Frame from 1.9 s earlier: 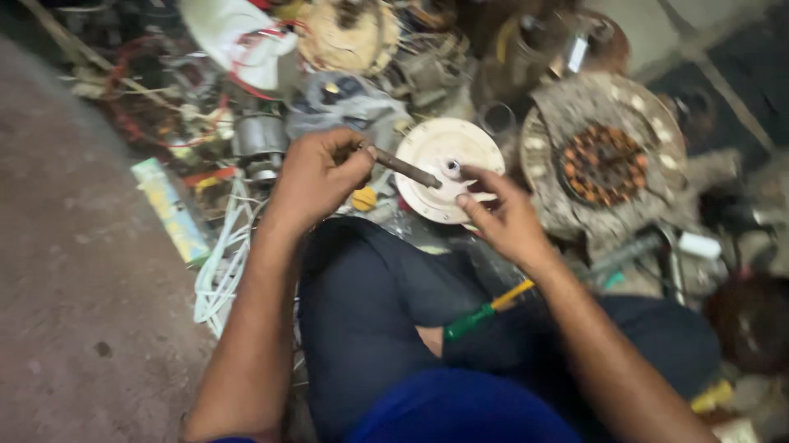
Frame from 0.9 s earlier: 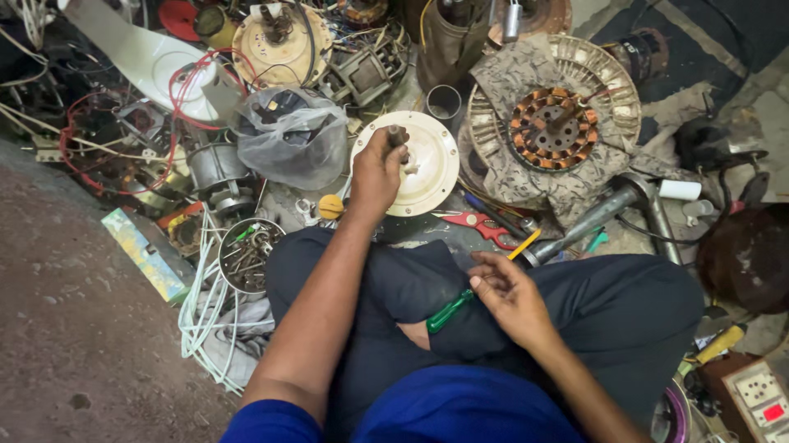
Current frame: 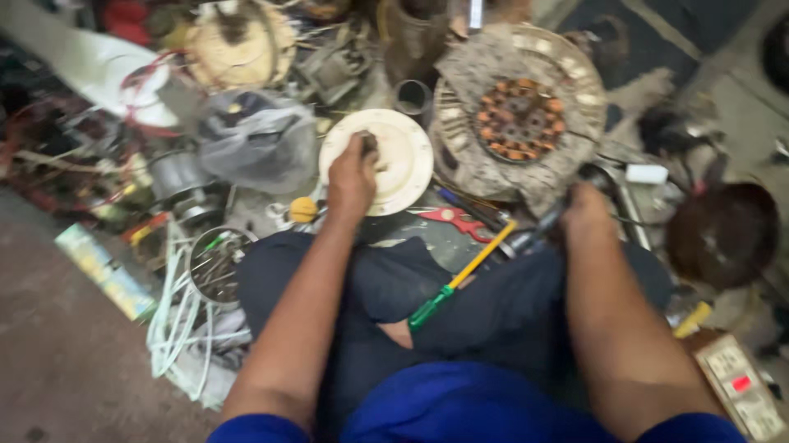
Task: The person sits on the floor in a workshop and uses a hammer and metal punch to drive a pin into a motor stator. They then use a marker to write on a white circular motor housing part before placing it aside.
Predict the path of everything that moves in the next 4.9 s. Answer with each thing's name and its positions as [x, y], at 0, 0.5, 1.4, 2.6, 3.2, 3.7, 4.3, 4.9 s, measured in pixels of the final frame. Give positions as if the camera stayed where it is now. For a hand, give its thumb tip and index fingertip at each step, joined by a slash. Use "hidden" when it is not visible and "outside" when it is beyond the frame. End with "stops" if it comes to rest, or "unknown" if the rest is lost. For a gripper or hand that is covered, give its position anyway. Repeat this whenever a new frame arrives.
long dark metal punch: [369, 145] [379, 141] [382, 148] [385, 142] [381, 141] [380, 140] hidden hidden
flanged steel shaft hammer: [552, 219] [595, 219] [481, 217] [443, 150] [415, 178] [416, 174] [432, 165] [476, 291]
left hand: [373, 153]/[369, 136] [375, 158]/[371, 140] [391, 166]/[373, 149] [390, 164]/[371, 151] [390, 159]/[369, 146] [380, 162]/[364, 151] [382, 158]/[368, 150] [307, 152]/[300, 149]
right hand: [561, 197]/[567, 196] [613, 196]/[620, 191] [449, 225]/[464, 222] [432, 187]/[454, 140] [425, 186]/[432, 139] [425, 189]/[436, 141] [426, 186]/[436, 139] [460, 297]/[469, 255]

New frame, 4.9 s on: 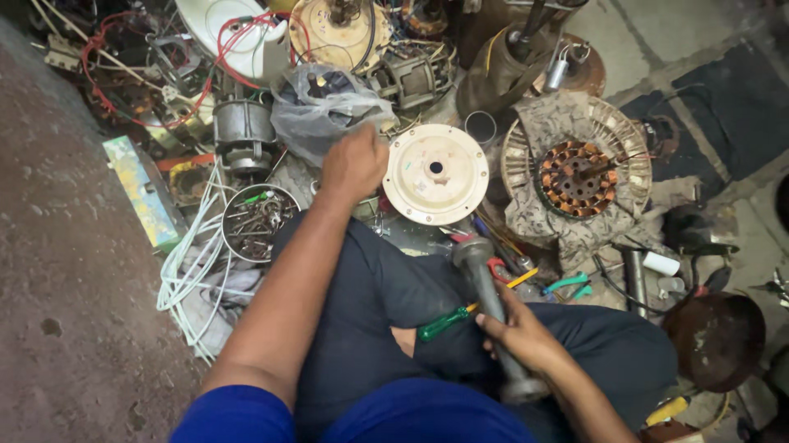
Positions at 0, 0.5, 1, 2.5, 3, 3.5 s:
white circular motor housing cover: [436, 174] [436, 174] [429, 172] [393, 59] [400, 92] [404, 104]
flanged steel shaft hammer: [496, 317] [474, 307] [486, 307] stops
small round bearing: hidden hidden hidden [466, 176] [506, 249] [535, 271]
left hand: [379, 140]/[370, 136] [379, 173]/[366, 162] [396, 136]/[395, 147] [325, 77]/[343, 62] [331, 96]/[352, 84] [336, 95]/[352, 90]
right hand: [477, 319]/[492, 283] [464, 310]/[467, 278] [463, 256]/[468, 237] [453, 185]/[448, 179] [535, 250]/[504, 239] [579, 276]/[526, 257]

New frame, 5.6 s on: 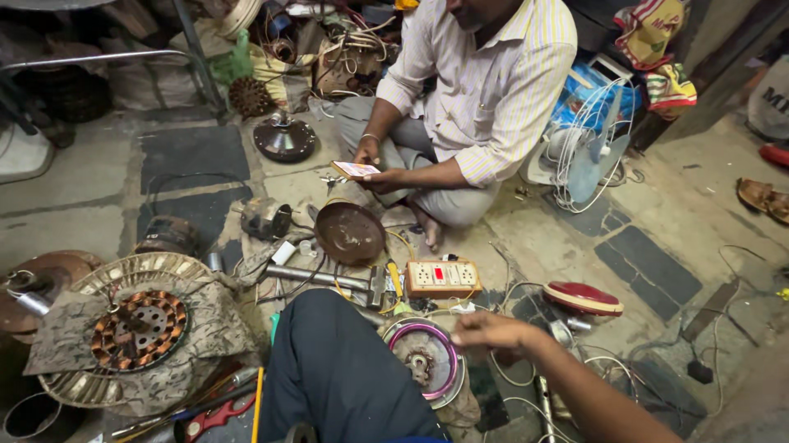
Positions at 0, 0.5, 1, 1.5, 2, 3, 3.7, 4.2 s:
copper-wound stator with shaft: [138, 330] [138, 330] [138, 330] [138, 330] [138, 330] [138, 330] [138, 330] [136, 358]
stained grey rag: [185, 363] [185, 363] [185, 363] [185, 363] [185, 363] [193, 347] [182, 346] [164, 368]
right hand: [456, 342]/[455, 344] [517, 251]/[528, 258] [383, 291]/[376, 291] [317, 174]/[330, 157] [222, 355]/[214, 345] [232, 298]/[241, 306] [196, 347]/[207, 349] [162, 346]/[150, 330]

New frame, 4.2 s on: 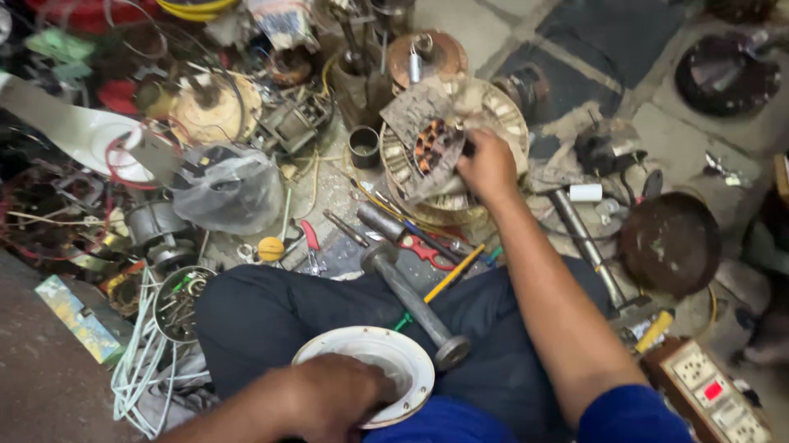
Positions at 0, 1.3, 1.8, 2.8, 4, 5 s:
copper-wound stator with shaft: [440, 146] [463, 119] [455, 124] [416, 138] [376, 133] [374, 132]
stained grey rag: [446, 172] [485, 139] [485, 153] [452, 173] [500, 172] [485, 171]
left hand: [355, 426]/[392, 401] [480, 163]/[420, 85] [428, 128]/[446, 105] [407, 132]/[403, 120] [325, 109]/[395, 111] [319, 127]/[401, 124]
right hand: [458, 156]/[464, 136] [479, 129]/[476, 122] [477, 137]/[474, 131] [449, 159]/[438, 138] [540, 165]/[543, 143] [529, 173]/[551, 131]

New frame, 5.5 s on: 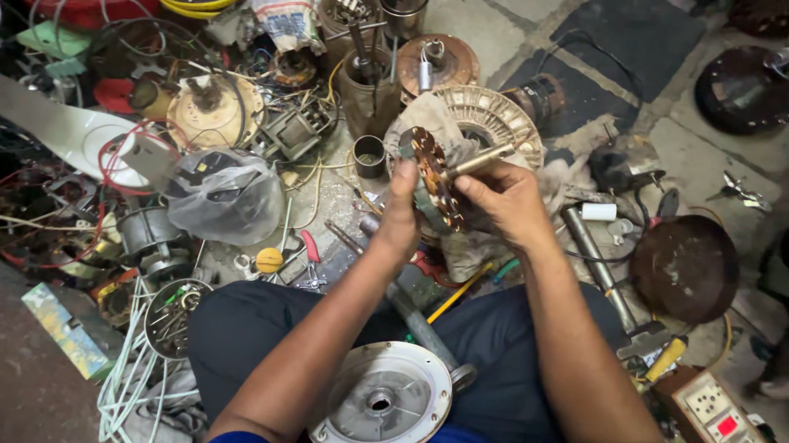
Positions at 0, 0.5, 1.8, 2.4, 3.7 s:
copper-wound stator with shaft: [432, 180] [448, 178] [453, 192] [471, 182] [510, 219]
left hand: [403, 166]/[429, 158] [464, 213]/[428, 133] [458, 234]/[458, 142] [472, 225]/[476, 140] [498, 251]/[506, 175]
right hand: [462, 184]/[460, 172] [471, 195]/[471, 179] [470, 187]/[470, 181] [485, 183]/[492, 186] [539, 238]/[534, 226]

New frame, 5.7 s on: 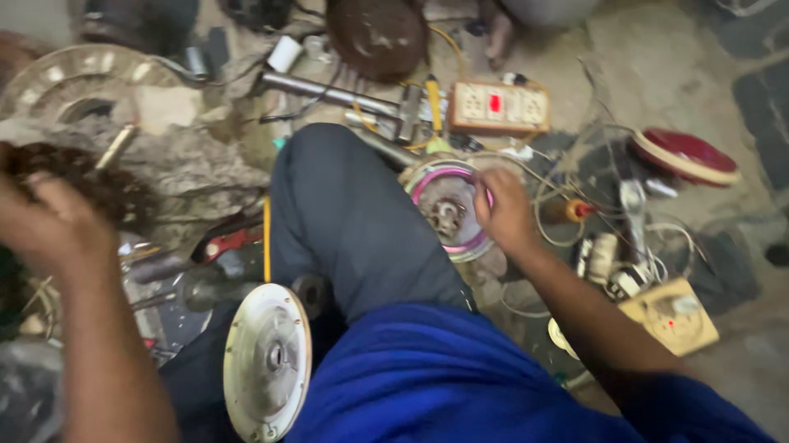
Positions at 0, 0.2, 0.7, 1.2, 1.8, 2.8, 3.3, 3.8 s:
copper-wound stator with shaft: [80, 187] [38, 202] [39, 207] [45, 196] [36, 207] [43, 189] [50, 205] [44, 209]
short metal pin punch: hidden hidden hidden [446, 99] [40, 137] outside outside outside
thick steel bar: [385, 148] [385, 148] [385, 148] hidden hidden hidden hidden [351, 74]
left hand: [32, 184]/[16, 156] outside outside [9, 172]/outside [7, 168]/outside outside [2, 160]/outside [18, 163]/outside
right hand: [478, 188]/[476, 181] [418, 133]/[419, 127] [421, 134]/[432, 127] [451, 84]/[458, 78] [83, 103]/[87, 112] [322, 91]/[318, 61] [411, 156]/[424, 151] [356, 114]/[362, 85]

